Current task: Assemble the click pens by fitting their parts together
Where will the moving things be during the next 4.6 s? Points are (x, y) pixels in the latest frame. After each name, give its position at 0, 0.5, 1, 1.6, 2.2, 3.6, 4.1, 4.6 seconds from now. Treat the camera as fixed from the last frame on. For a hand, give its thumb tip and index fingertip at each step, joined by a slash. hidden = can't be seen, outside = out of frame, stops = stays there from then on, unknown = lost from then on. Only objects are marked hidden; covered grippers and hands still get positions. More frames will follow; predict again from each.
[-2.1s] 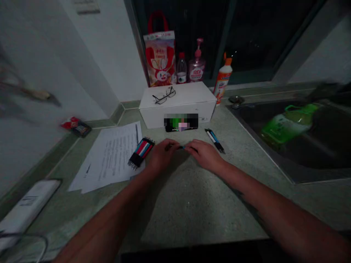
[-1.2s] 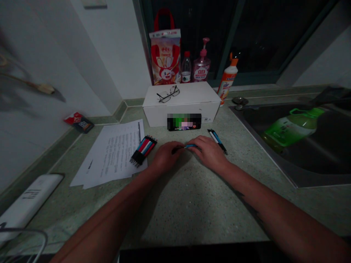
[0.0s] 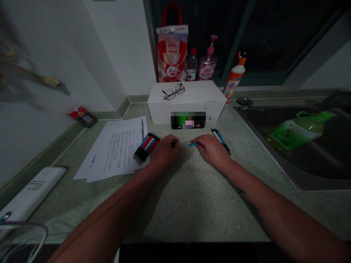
black pen grip section: (174, 144) (180, 148) (175, 144) (178, 149) (184, 149) (190, 144) (193, 156) (208, 187)
thin white ink refill: (183, 141) (190, 147) (190, 143) (195, 147) hidden (190, 153) stops
left hand: (177, 143)/(178, 144) (185, 148)/(187, 148) (180, 143)/(180, 144) (182, 148)/(183, 149) (191, 151)/(191, 144) (184, 144)/(184, 144) (184, 145)/(185, 145) (181, 142)/(182, 143)
right hand: (197, 145)/(191, 144) (191, 147)/(188, 147) (200, 143)/(197, 144) (207, 146)/(204, 148) (191, 155)/(186, 152) (194, 143)/(193, 150) (192, 147)/(189, 150) (198, 187)/(204, 178)

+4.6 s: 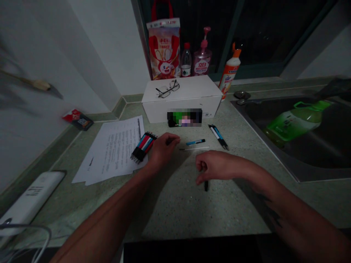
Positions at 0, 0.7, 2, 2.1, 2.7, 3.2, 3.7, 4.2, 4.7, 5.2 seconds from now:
black pen grip section: (206, 184) (225, 186) (198, 138) (197, 139) (191, 144) (192, 142) (188, 143) (190, 143) (195, 157) (195, 158)
left hand: (178, 140)/(178, 141) (176, 147)/(177, 147) (183, 144)/(183, 142) (183, 144)/(184, 143) (184, 145)/(185, 144) (183, 145)/(185, 144) (183, 144)/(184, 143) (183, 144)/(185, 144) (187, 156)/(190, 156) (181, 150)/(182, 150)
right hand: (197, 184)/(202, 175) (221, 184)/(218, 176) (195, 141)/(190, 135) (194, 143)/(189, 136) (191, 146)/(188, 144) (189, 148)/(188, 141) (191, 144)/(190, 146) (190, 146)/(190, 144) (195, 143)/(194, 146) (197, 146)/(197, 149)

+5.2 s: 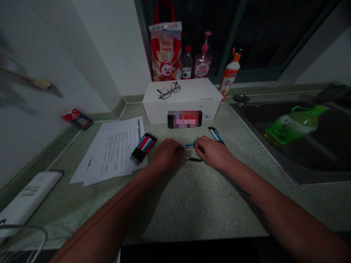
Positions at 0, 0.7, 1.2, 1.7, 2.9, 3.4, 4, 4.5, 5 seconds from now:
blue pen barrel: (191, 145) (191, 145) (191, 145) (190, 147) (192, 146) (190, 148) (191, 139) (196, 138) (197, 138)
thin white ink refill: (190, 150) (190, 150) (190, 150) (190, 150) (190, 150) (190, 150) (190, 150) (187, 149) (183, 139)
left hand: (181, 151)/(182, 152) (182, 151)/(182, 153) (184, 152)/(189, 149) (183, 148)/(185, 151) (182, 147)/(183, 148) (180, 146)/(181, 149) (182, 146)/(183, 144) (176, 145)/(177, 147) (171, 141)/(173, 144)
right hand: (197, 148)/(196, 150) (193, 150)/(193, 152) (194, 146)/(190, 144) (193, 148)/(192, 148) (195, 145)/(192, 146) (193, 147)/(190, 148) (194, 142)/(190, 139) (202, 140)/(195, 138) (204, 140)/(195, 139)

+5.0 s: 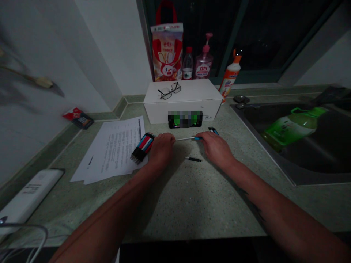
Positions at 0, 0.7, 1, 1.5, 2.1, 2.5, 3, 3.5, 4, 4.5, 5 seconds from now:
blue pen barrel: (197, 138) (197, 137) (197, 137) (196, 137) (191, 143) (192, 145) (195, 147) (193, 146) stops
black pen grip section: (195, 159) (195, 160) (185, 143) (176, 137) (181, 143) stops
thin white ink refill: (183, 139) (190, 135) (189, 135) (187, 136) hidden hidden hidden hidden hidden hidden hidden
left hand: (171, 140)/(174, 144) (193, 163)/(193, 159) (180, 145)/(182, 145) (172, 138)/(175, 138) (179, 142)/(181, 145) (178, 145)/(181, 145) (179, 147)/(181, 146) (181, 143)/(182, 145) stops
right hand: (204, 140)/(195, 139) (204, 141)/(192, 135) (204, 141)/(192, 135) (205, 141)/(192, 137) (197, 145)/(186, 142) (195, 145)/(187, 145) (191, 151)/(190, 147) (192, 146)/(189, 148) stops

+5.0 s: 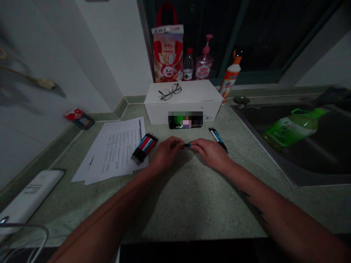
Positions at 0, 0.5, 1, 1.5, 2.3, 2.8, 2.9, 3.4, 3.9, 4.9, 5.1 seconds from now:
blue pen barrel: (192, 146) (193, 146) (199, 139) (200, 137) (217, 134) (223, 135) stops
black pen grip section: (184, 145) (184, 144) (190, 148) (191, 147) (214, 148) (231, 148) stops
red pen barrel: hidden hidden hidden hidden hidden (189, 144) (189, 147) (191, 141) (189, 144) (195, 144) (197, 144)
left hand: (182, 143)/(183, 145) (181, 142)/(182, 143) (188, 152)/(185, 151) (190, 154)/(186, 152) (158, 142)/(157, 138) (183, 150)/(185, 145) (185, 153)/(186, 150) (179, 145)/(182, 145) (175, 137)/(177, 141) (181, 143)/(181, 147) (183, 146)/(182, 143)
right hand: (192, 146)/(189, 148) (192, 147)/(190, 148) (201, 132)/(200, 122) (197, 135)/(199, 120) (221, 135)/(221, 134) (192, 146)/(190, 144) (189, 150)/(189, 151) (198, 137)/(196, 139) (192, 146)/(189, 144) stops

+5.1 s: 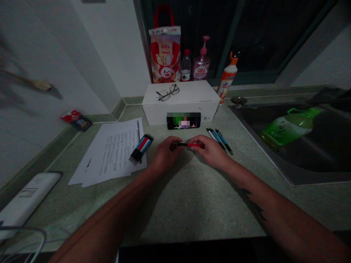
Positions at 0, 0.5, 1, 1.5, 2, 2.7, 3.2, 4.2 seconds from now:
red pen barrel: (195, 145) (193, 147) (192, 147) (196, 141) (196, 148) (202, 144) (199, 145) (193, 148)
black pen grip section: (182, 145) (178, 147) (177, 148) (175, 148) (170, 145) (171, 145) (178, 151) (178, 153)
thin white ink refill: hidden hidden hidden (185, 144) (179, 140) (180, 141) (191, 148) (193, 159)
left hand: (181, 147)/(181, 144) (181, 146)/(182, 149) (181, 147)/(182, 149) (176, 148)/(178, 149) (172, 144)/(173, 147) (173, 144)/(174, 147) (182, 150)/(184, 151) (181, 153)/(182, 154)
right hand: (191, 148)/(189, 146) (191, 149)/(189, 149) (190, 147)/(188, 148) (197, 141)/(192, 142) (200, 147)/(194, 149) (205, 143)/(199, 145) (189, 150)/(187, 147) (201, 158)/(199, 160)

